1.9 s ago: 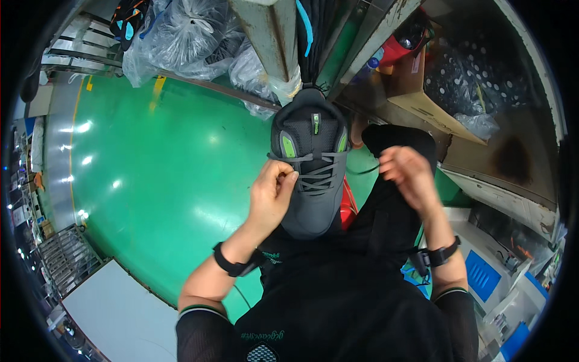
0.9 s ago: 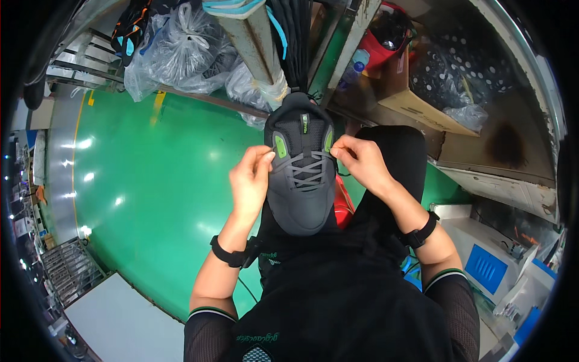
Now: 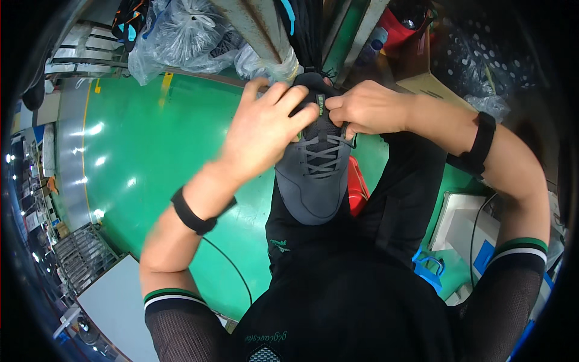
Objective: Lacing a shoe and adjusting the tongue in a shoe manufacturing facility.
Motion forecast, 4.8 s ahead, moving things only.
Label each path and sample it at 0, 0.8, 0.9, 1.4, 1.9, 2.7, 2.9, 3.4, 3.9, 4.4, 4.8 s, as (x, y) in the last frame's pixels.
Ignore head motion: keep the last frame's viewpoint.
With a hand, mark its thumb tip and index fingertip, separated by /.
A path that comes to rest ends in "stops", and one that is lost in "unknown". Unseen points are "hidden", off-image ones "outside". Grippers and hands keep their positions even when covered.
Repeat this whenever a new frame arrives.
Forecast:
grey shoe upper with green accents: (313, 154) (312, 161) (315, 159) (312, 153) (312, 150) (310, 152) (307, 150) (313, 149) outside hidden hidden
grey shoelace: (321, 155) (315, 130) (306, 140) (315, 149) (315, 150) (321, 152) (312, 154) (319, 150) outside hidden hidden
left hand: (289, 123)/(295, 116) (307, 120)/(309, 113) (302, 130)/(299, 97) (215, 131)/(214, 126) (272, 126)/(272, 126) (288, 125)/(283, 121) (288, 131)/(287, 114) (271, 122)/(279, 108) outside/(169, 282) unknown
right hand: (349, 135)/(346, 121) (312, 159)/(312, 161) (314, 147)/(311, 157) (390, 119)/(386, 119) (350, 123)/(354, 125) (327, 119)/(340, 124) (309, 114)/(317, 119) (377, 91)/(372, 89) (414, 176)/(404, 78) unknown

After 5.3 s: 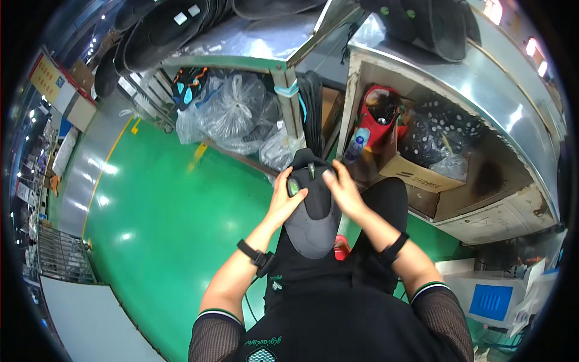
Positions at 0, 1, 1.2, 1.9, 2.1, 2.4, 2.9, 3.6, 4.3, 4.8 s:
grey shoe upper with green accents: (312, 205) (326, 197) (326, 197) (326, 197) (326, 197) (326, 197) (308, 197) (310, 193) (320, 193) (306, 188)
grey shoelace: hidden (319, 224) (336, 204) (411, 241) (424, 258) (380, 266) (340, 291) (334, 289) (333, 287) (327, 261)
left hand: (304, 189)/(288, 165) (239, 143)/(281, 136) (186, 152)/(182, 159) (332, 132)/(329, 119) (302, 99)/(302, 90) (234, 181)/(236, 175) (301, 216)/(300, 216) (291, 217)/(286, 219) (293, 218)/(288, 216) (289, 213)/(288, 205)
right hand: (328, 169)/(334, 159) (343, 248)/(341, 250) (403, 196)/(395, 196) (493, 194)/(494, 191) (507, 212)/(507, 210) (439, 186)/(438, 183) (332, 218)/(332, 217) (322, 219)/(324, 217) (323, 216)/(327, 211) (321, 213)/(321, 206)

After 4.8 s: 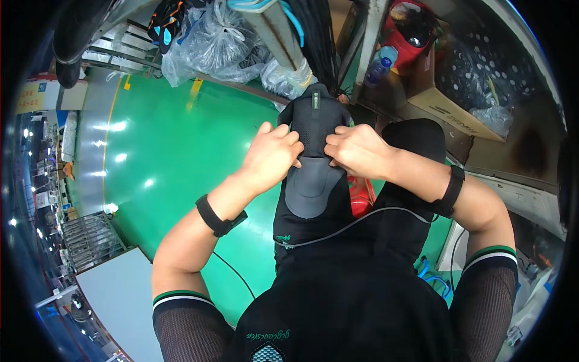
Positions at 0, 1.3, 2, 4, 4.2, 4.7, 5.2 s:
grey shoelace: (344, 229) (338, 226) (337, 226) (315, 169) (322, 162) (323, 167) (327, 165)
left hand: (297, 165)/(295, 155) (300, 152)/(297, 148) (304, 141)/(299, 139) (153, 187)/(153, 186) (153, 229)/(153, 226) (227, 178)/(228, 180) (298, 162)/(292, 165)
right hand: (338, 164)/(339, 156) (333, 149)/(332, 146) (330, 143)/(330, 143) (523, 91)/(507, 73) (396, 126)/(391, 119) (351, 159)/(353, 160) (356, 161)/(357, 152)

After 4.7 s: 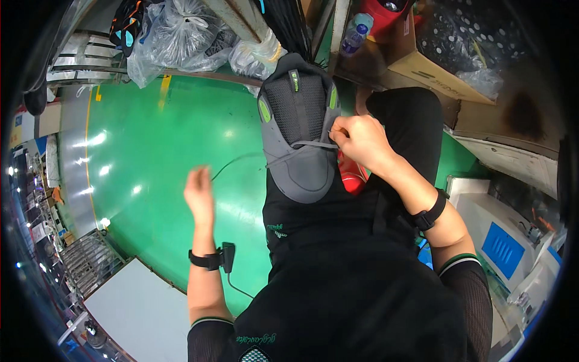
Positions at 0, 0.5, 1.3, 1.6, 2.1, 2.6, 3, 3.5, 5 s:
grey shoe upper with green accents: (299, 131) (301, 129) (298, 131) (297, 129) (298, 123) (298, 123) (300, 125) (297, 125) (303, 119)
grey shoelace: (308, 146) (311, 143) (306, 143) (310, 142) (279, 151) (302, 136) (305, 138) (306, 137) (314, 134)
left hand: (207, 172)/(208, 173) (278, 144)/(272, 148) (284, 134)/(276, 133) (292, 122)/(288, 124) (318, 166)/(303, 121) (125, 186)/(126, 177) (273, 130)/(271, 128) (272, 129)/(267, 131) (283, 122)/(275, 119)
right hand: (337, 134)/(339, 135) (343, 136)/(343, 126) (333, 130)/(336, 127) (312, 109)/(317, 110) (327, 138)/(315, 147) (466, 103)/(460, 99) (343, 127)/(343, 123) (342, 122)/(345, 121) (311, 173)/(309, 174)

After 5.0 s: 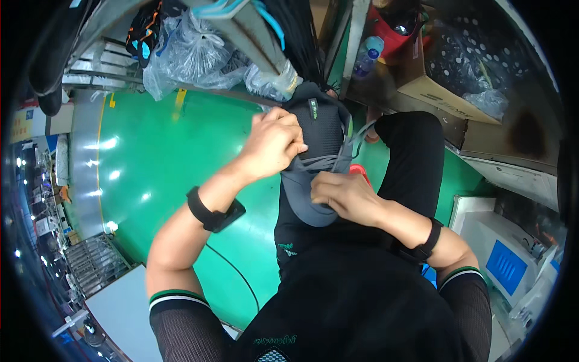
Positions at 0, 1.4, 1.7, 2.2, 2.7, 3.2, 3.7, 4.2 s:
grey shoelace: (326, 161) (342, 165) (344, 157) (340, 167) (316, 161) (317, 162) (318, 150) (316, 157)
left hand: (297, 149)/(289, 145) (304, 148)/(302, 135) (313, 149)/(314, 143) (305, 144)/(309, 134) (315, 108)/(313, 107) (304, 156)/(300, 149) (295, 140)/(288, 145) (116, 187)/(118, 193)
right hand: (321, 198)/(320, 199) (329, 226)/(325, 222) (336, 183)/(330, 179) (352, 155)/(351, 156) (333, 137)/(335, 137) (328, 133)/(322, 117) (333, 136)/(325, 121) (515, 132)/(508, 125)

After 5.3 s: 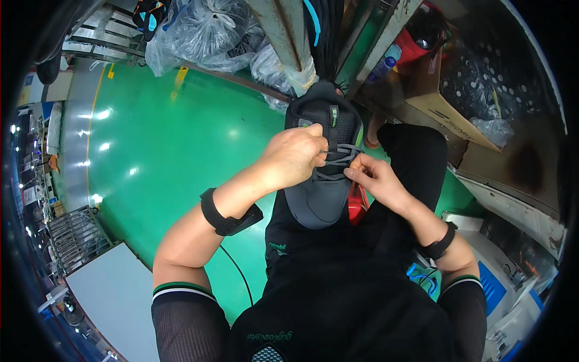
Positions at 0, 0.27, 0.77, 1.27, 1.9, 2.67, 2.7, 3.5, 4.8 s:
grey shoelace: (337, 161) (334, 163) (324, 163) (333, 162) (322, 160) stops
left hand: (319, 159)/(319, 154) (316, 161)/(317, 155) (295, 171)/(297, 166) (317, 173)/(315, 169) (289, 163)/(299, 163) (291, 168)/(292, 149) (290, 165)/(292, 149) (245, 139)/(245, 136) (299, 138)/(305, 127)
right hand: (345, 175)/(352, 182) (341, 168)/(349, 177) (357, 169)/(357, 164) (381, 167)/(375, 160) (445, 142)/(435, 138) (346, 169)/(346, 163) (346, 171)/(347, 167) (367, 134)/(366, 121) (353, 143)/(346, 130)

